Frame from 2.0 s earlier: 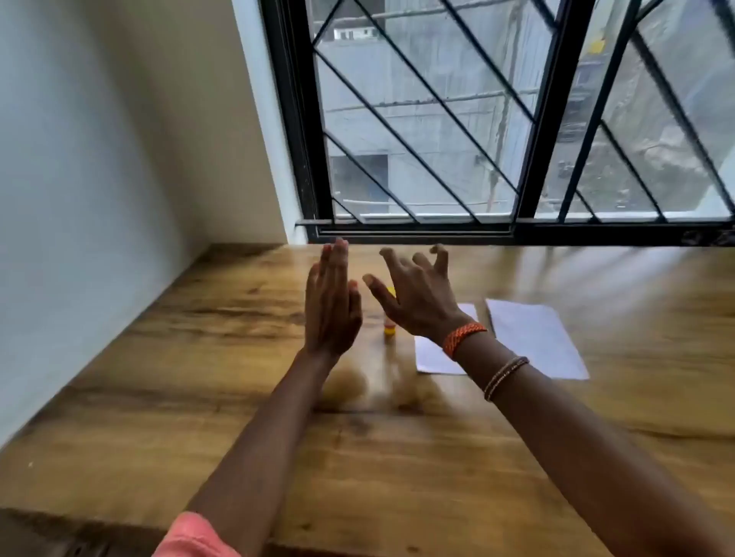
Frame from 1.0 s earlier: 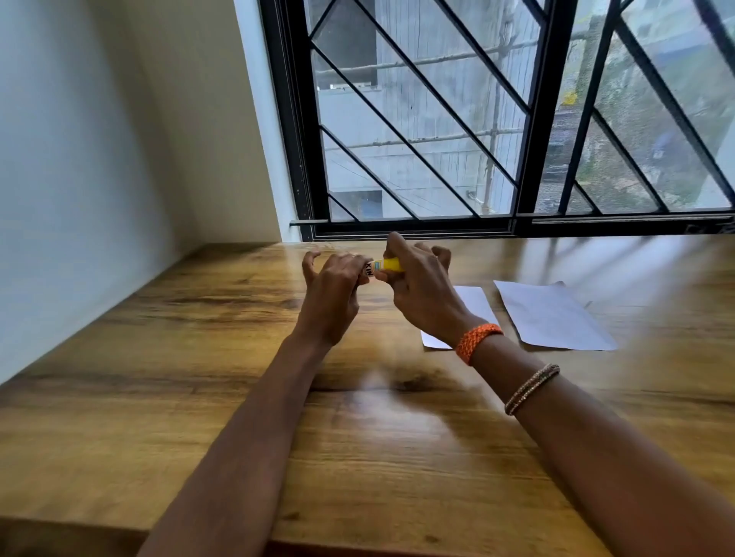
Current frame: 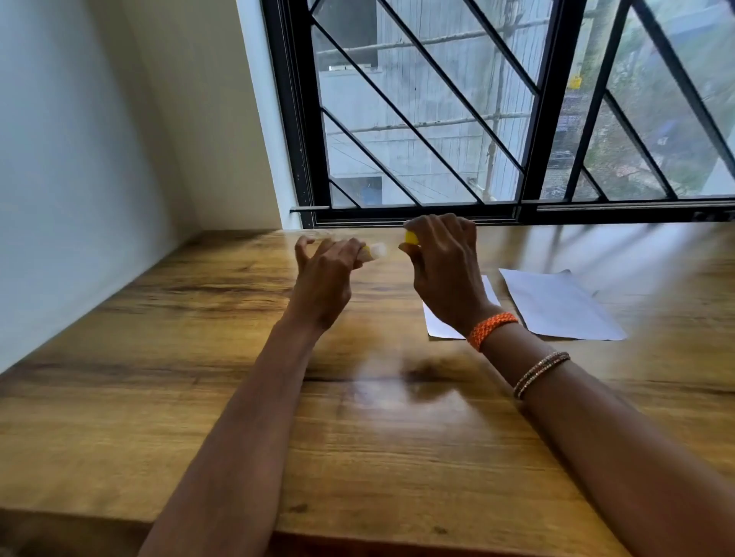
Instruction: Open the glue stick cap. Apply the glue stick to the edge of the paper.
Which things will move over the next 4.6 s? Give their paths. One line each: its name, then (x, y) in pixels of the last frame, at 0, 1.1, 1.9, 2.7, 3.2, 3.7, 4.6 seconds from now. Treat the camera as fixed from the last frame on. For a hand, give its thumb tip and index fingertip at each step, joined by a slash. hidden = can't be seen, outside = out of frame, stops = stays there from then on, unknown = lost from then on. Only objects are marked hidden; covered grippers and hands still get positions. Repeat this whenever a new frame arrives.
white glue stick with yellow base: (364, 254) (310, 247) (392, 243) (389, 237) (386, 236) (397, 235) (385, 238)
yellow glue stick cap: (411, 239) (327, 303) stops
left hand: (342, 263)/(361, 242) (314, 243)/(307, 247) (396, 243)/(404, 240) (407, 238)/(412, 238) (401, 239)/(393, 237) (405, 243)/(400, 224) (395, 236)/(394, 232)
right hand: (408, 242)/(410, 234) (319, 288)/(329, 262) (410, 246)/(421, 251) (417, 246)/(424, 246) (395, 262)/(411, 244) (426, 230)/(410, 256) (398, 256)/(414, 232)

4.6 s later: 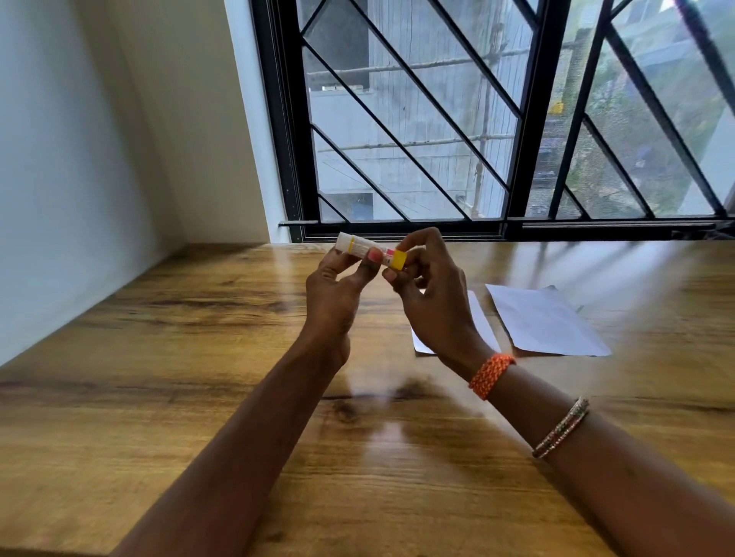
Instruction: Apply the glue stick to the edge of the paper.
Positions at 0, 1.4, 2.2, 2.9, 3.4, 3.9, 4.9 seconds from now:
left hand: (381, 249)/(380, 245) (383, 261)/(391, 257) (382, 253)/(394, 253) (383, 252)/(393, 251) (370, 245)/(381, 255) (386, 257)/(397, 250) (382, 256)/(387, 256)
right hand: (384, 270)/(400, 246) (404, 250)/(392, 273) (399, 246)/(388, 276) (405, 243)/(399, 275) (379, 275)/(392, 257) (418, 240)/(400, 284) (406, 253)/(401, 286)

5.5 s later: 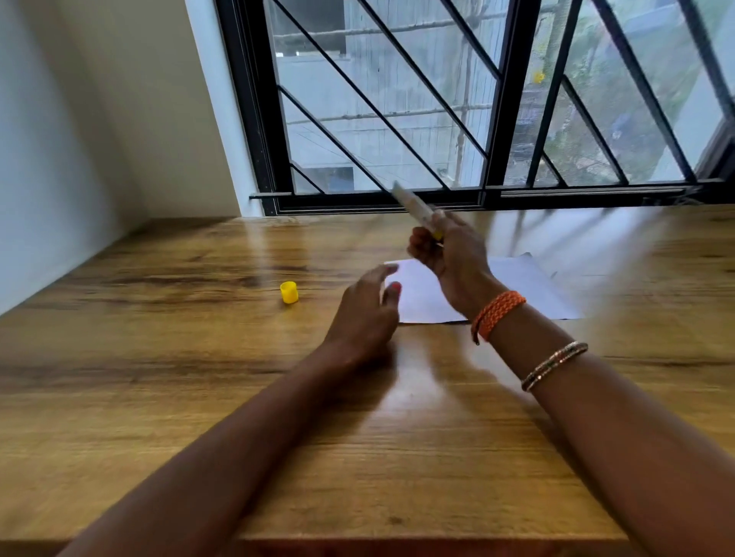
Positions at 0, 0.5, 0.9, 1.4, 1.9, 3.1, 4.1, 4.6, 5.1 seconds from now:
white glue stick with yellow base: (420, 212) (425, 225) (425, 241) (409, 256) (393, 269) (394, 268) (459, 276) (463, 278) (495, 285)
white paper sheet: (423, 293) (418, 317) (419, 314) (416, 344) (406, 339) (404, 338) (420, 349) (416, 336) (417, 337)
left hand: (396, 279)/(393, 259) (407, 289)/(389, 309) (408, 341)/(417, 306) (362, 342)/(370, 316) (359, 341)/(370, 312) (360, 340)/(368, 308) (359, 311)/(370, 292) (418, 329)/(431, 305) (419, 331)/(431, 305)
right hand: (435, 215)/(424, 213) (424, 221)/(429, 226) (410, 232)/(416, 234) (382, 272)/(395, 259) (375, 289)/(380, 278) (378, 288)/(383, 278) (443, 295)/(443, 286) (447, 296)/(447, 287) (473, 304)/(474, 295)

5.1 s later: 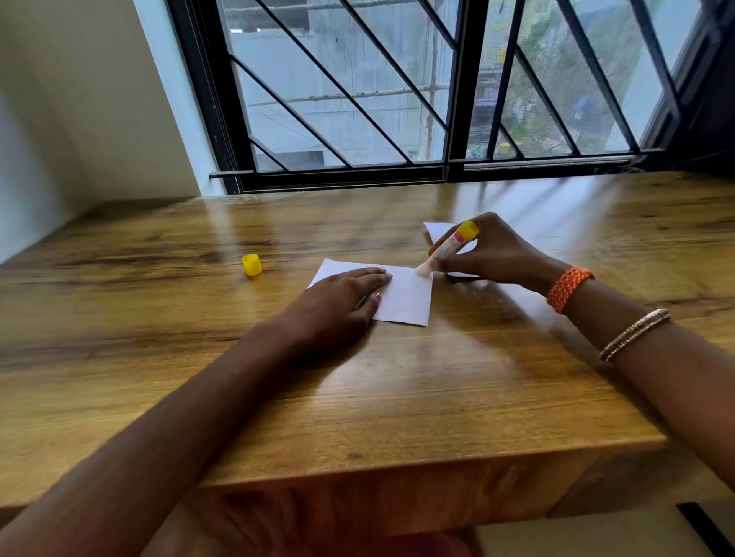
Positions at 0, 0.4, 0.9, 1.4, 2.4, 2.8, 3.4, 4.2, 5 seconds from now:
white glue stick with yellow base: (450, 246) (458, 239) (423, 234) (411, 236) (444, 267) (446, 227) (411, 234) (379, 235) (380, 236)
white paper sheet: (372, 291) (374, 290) (356, 297) (357, 297) (357, 296) (341, 297) (338, 303) (344, 304) (345, 309)
left hand: (380, 293)/(392, 269) (380, 292)/(389, 269) (367, 293)/(356, 276) (367, 294)/(359, 278) (367, 294)/(359, 277) (368, 290)/(334, 288) (355, 300)/(352, 276) (354, 298)/(355, 273) (353, 289)/(353, 267)
right hand: (431, 265)/(432, 257) (437, 254)/(438, 247) (406, 252)/(408, 243) (397, 252)/(400, 245) (428, 287)/(425, 286) (429, 241)/(428, 243) (388, 251)/(401, 254) (360, 250)/(372, 247) (358, 252)/(373, 249)

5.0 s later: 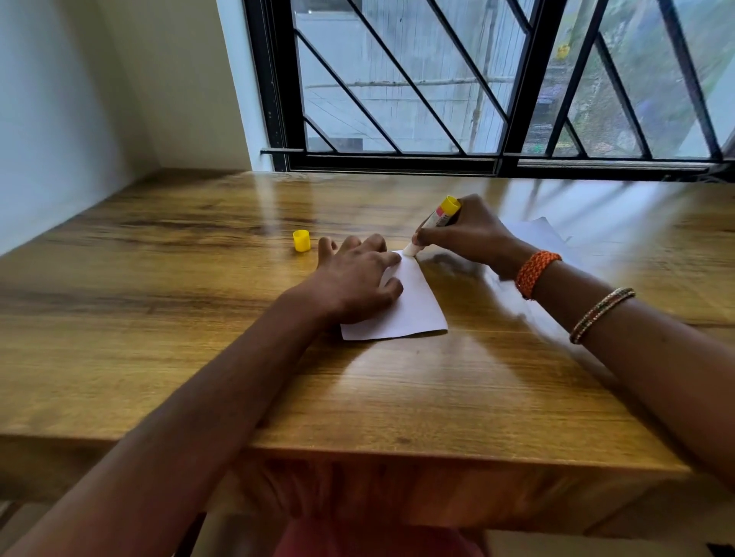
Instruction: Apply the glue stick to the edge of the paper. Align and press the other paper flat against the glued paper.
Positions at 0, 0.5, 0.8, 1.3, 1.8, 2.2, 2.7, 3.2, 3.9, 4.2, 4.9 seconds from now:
white glue stick with yellow base: (434, 224) (455, 249) (470, 272) (480, 224) (453, 219) (449, 226) (447, 227) (464, 250) (457, 207) (373, 199) (319, 204)
white paper sheet: (390, 295) (388, 294) (388, 294) (375, 285) (373, 275) (374, 276) (374, 275) (373, 276) (378, 283) stops
left hand: (402, 275)/(402, 254) (401, 276)/(399, 250) (400, 277)/(398, 257) (382, 292)/(387, 259) (380, 255)/(376, 238) (393, 278)/(405, 255) (401, 275)/(406, 253) (400, 275)/(407, 250) (376, 241)/(386, 235) (283, 187)/(297, 187) (261, 183)/(268, 183)
right hand: (410, 238)/(424, 237) (428, 267)/(432, 265) (448, 287)/(447, 291) (458, 235)/(453, 240) (428, 234)/(438, 239) (425, 239)/(437, 239) (424, 238)/(435, 240) (436, 260)/(444, 266) (427, 197)/(427, 210) (362, 196)/(361, 184) (319, 206)/(326, 186)

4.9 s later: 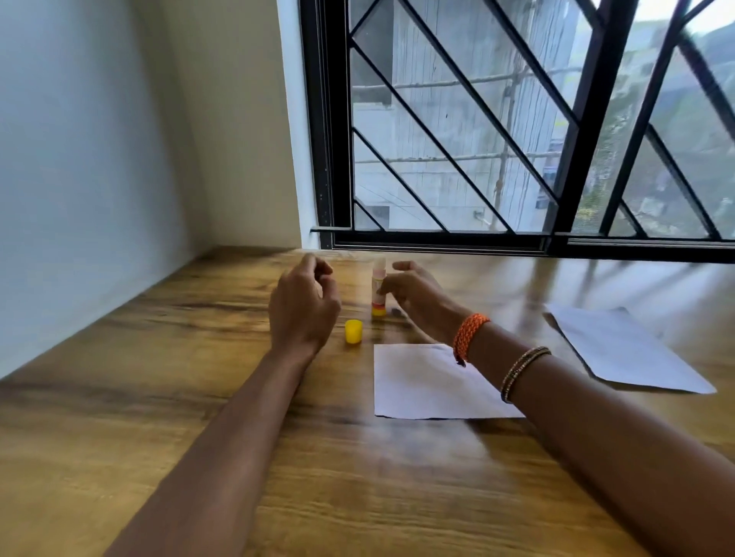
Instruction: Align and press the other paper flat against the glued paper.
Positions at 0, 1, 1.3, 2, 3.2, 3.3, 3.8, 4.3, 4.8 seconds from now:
white paper sheet: (625, 348) (618, 346) (619, 326) (492, 307) (454, 381) stops
left hand: (324, 273)/(330, 272) (531, 330)/(548, 332) (536, 298)/(525, 265) (405, 290)/(399, 295) (357, 330)/(361, 338) (359, 329)/(361, 338) (364, 350)/(374, 343) (380, 376)/(374, 368) (377, 373)/(370, 365)
right hand: (378, 294)/(384, 272) (620, 297)/(623, 305) (622, 248)/(605, 250) (538, 278)/(548, 304) (501, 351)/(513, 356) (501, 351)/(513, 357) (501, 356)/(511, 360) (505, 359)/(517, 364) (502, 360)/(510, 364)

